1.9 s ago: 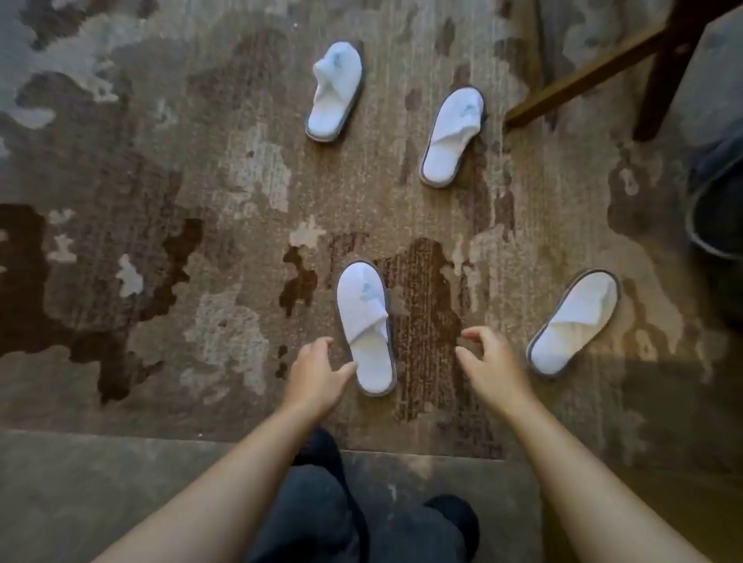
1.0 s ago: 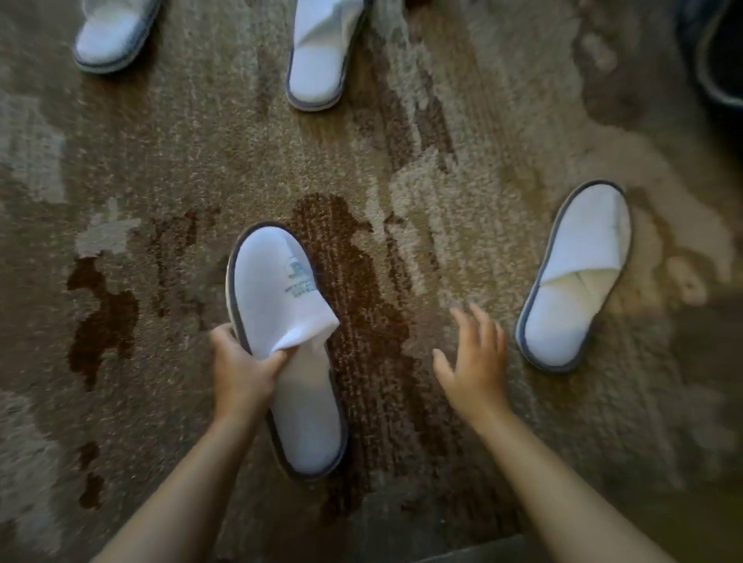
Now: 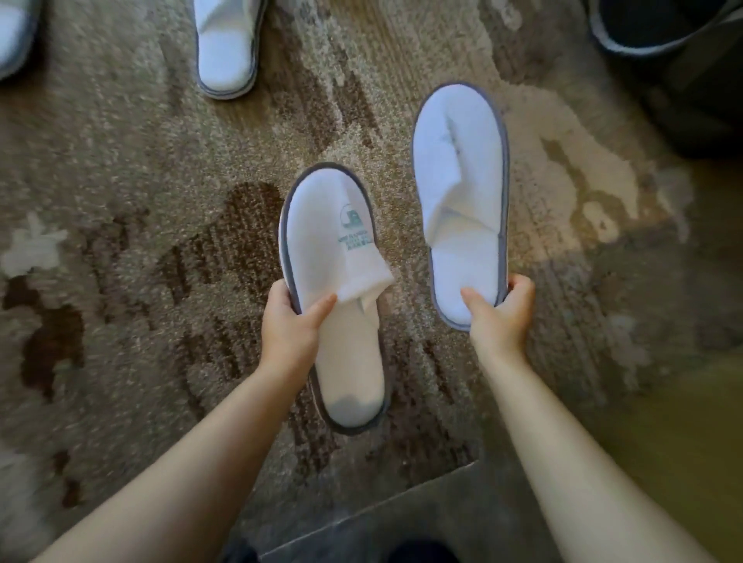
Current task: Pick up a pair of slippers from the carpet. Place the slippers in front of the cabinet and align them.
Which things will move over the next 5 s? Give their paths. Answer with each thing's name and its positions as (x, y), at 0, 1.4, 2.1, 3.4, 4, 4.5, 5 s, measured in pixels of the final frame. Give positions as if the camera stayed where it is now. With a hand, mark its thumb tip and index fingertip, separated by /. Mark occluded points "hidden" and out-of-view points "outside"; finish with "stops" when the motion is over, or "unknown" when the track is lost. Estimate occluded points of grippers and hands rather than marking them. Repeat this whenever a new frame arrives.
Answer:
white slipper with gray trim: (339, 298) hidden hidden hidden outside outside outside
white slipper with gray trim: (462, 207) hidden hidden hidden outside outside outside

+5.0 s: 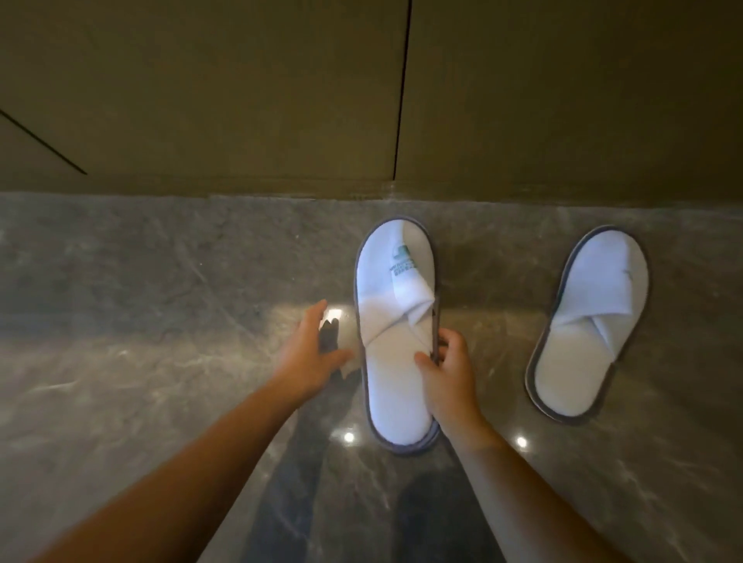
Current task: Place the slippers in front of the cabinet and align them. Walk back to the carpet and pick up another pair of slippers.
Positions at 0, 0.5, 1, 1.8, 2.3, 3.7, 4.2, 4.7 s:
white slipper with gray trim: (397, 333) (390, 321) (384, 294) (390, 302) stops
white slipper with gray trim: (589, 322) (589, 322) (589, 322) (569, 310) (485, 296) (508, 271) stops
left hand: (353, 347)/(324, 297) (350, 387)/(327, 319) (351, 380)/(327, 318) (414, 370)/(402, 313) (414, 372)/(400, 312) (418, 374)/(402, 330) unknown
right hand: (411, 346)/(425, 326) (363, 425)/(400, 347) (358, 387)/(397, 318) (511, 386)/(578, 349) (459, 379)/(497, 328) (532, 356)/(535, 334) unknown

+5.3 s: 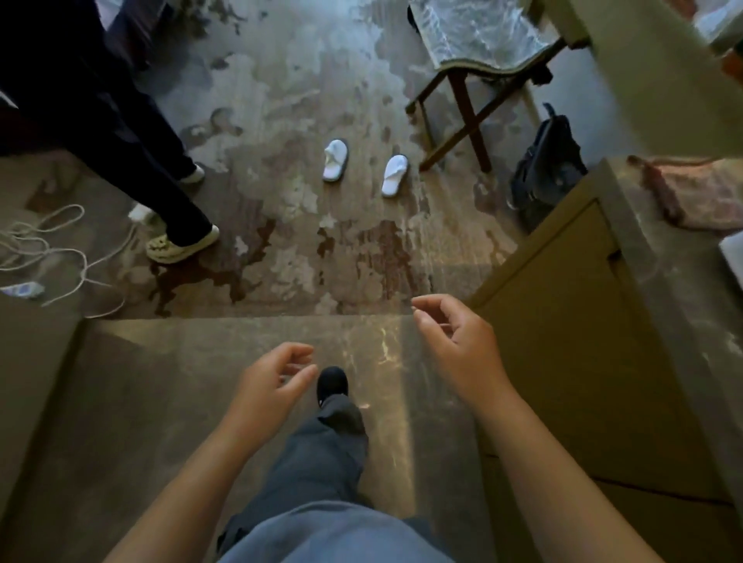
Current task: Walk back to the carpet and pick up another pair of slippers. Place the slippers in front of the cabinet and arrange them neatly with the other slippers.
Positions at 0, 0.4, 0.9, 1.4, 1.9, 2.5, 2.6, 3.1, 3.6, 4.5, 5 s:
white slipper with gray trim: (334, 160) (334, 160) (334, 160) (334, 160) (334, 160) (339, 160) (339, 157) (345, 38) outside (531, 59) (488, 497)
white slipper with gray trim: (395, 175) (395, 175) (395, 175) (395, 175) (395, 175) (388, 172) (382, 164) (388, 32) outside (412, 135) (244, 526)
left hand: (315, 366)/(320, 348) (355, 120)/(356, 115) (346, 56)/(346, 56) (330, 75)/(327, 78) (341, 163)/(329, 157) (343, 179)/(326, 167) (344, 172)/(327, 163) (354, 54)/(331, 48) outside (451, 67)/(531, 112) (407, 389)/(519, 462)
right hand: (414, 310)/(406, 298) (426, 181)/(420, 177) (416, 49)/(411, 50) (378, 78)/(380, 78) (377, 173)/(391, 166) (375, 187)/(391, 175) (371, 178)/(386, 167) (373, 48)/(391, 46) outside (401, 128)/(395, 149) (315, 398)/(251, 493)

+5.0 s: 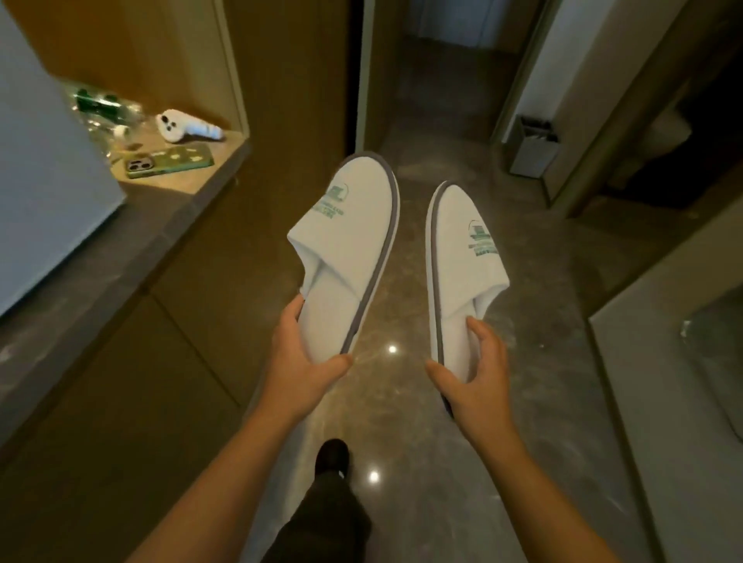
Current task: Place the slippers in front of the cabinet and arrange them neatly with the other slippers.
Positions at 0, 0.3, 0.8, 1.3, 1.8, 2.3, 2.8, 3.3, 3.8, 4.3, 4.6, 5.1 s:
white slipper with gray trim: (346, 261) (402, 151) (431, 115) (379, 134) (359, 180) (345, 231) (346, 239) (344, 252) (346, 258) (343, 249) (345, 243) (349, 243)
white slipper with gray trim: (464, 290) (480, 180) (488, 128) (421, 126) (384, 172) (361, 221) (354, 229) stops
left hand: (353, 352)/(304, 288) (396, 223)/(365, 183) (440, 155)/(406, 145) (401, 160)/(373, 157) (380, 195)/(355, 197) (363, 243)/(345, 246) (363, 250)/(346, 252) (353, 263)/(337, 263) (356, 274)/(339, 272) (358, 276)/(341, 270) (359, 272)/(342, 267) (359, 266)/(342, 263)
right hand: (422, 360)/(462, 311) (443, 228)/(477, 201) (474, 158)/(488, 141) (423, 143)/(425, 132) (387, 182)/(386, 177) (364, 233)/(364, 224) (356, 238)/(355, 238) (349, 249)/(344, 245) (352, 257)/(348, 249) (356, 262)/(348, 250) (357, 256)/(350, 244) (356, 249)/(353, 239)

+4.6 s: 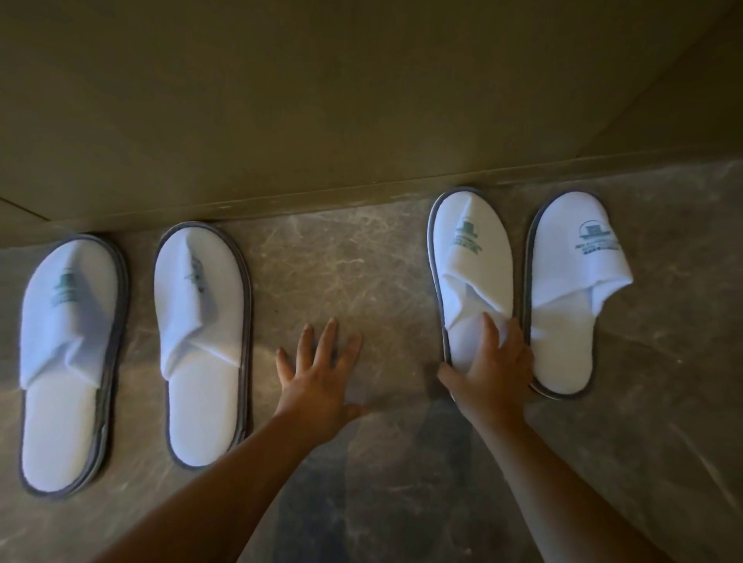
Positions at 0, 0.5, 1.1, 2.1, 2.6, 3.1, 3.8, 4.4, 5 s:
white slipper with gray trim: (474, 288) (479, 304) (479, 304) (479, 304) (479, 304) (479, 304) (479, 304) (479, 304) (439, 299)
white slipper with gray trim: (572, 293) (572, 293) (580, 289) (408, 278) (339, 331) (317, 318) stops
left hand: (368, 403)/(358, 327) (391, 393)/(374, 318) (483, 401)/(468, 322) (321, 406)/(303, 325) (256, 425)/(227, 353) (253, 423)/(230, 354) (255, 423)/(230, 354) (356, 403)/(337, 335) (363, 404)/(344, 338)
right hand: (437, 362)/(482, 310) (463, 349)/(511, 313) (546, 354)/(595, 328) (387, 407)/(445, 335) (323, 427)/(369, 357) (286, 409)/(330, 339) (295, 397)/(338, 331) (424, 385)/(468, 333) (419, 394)/(465, 339)

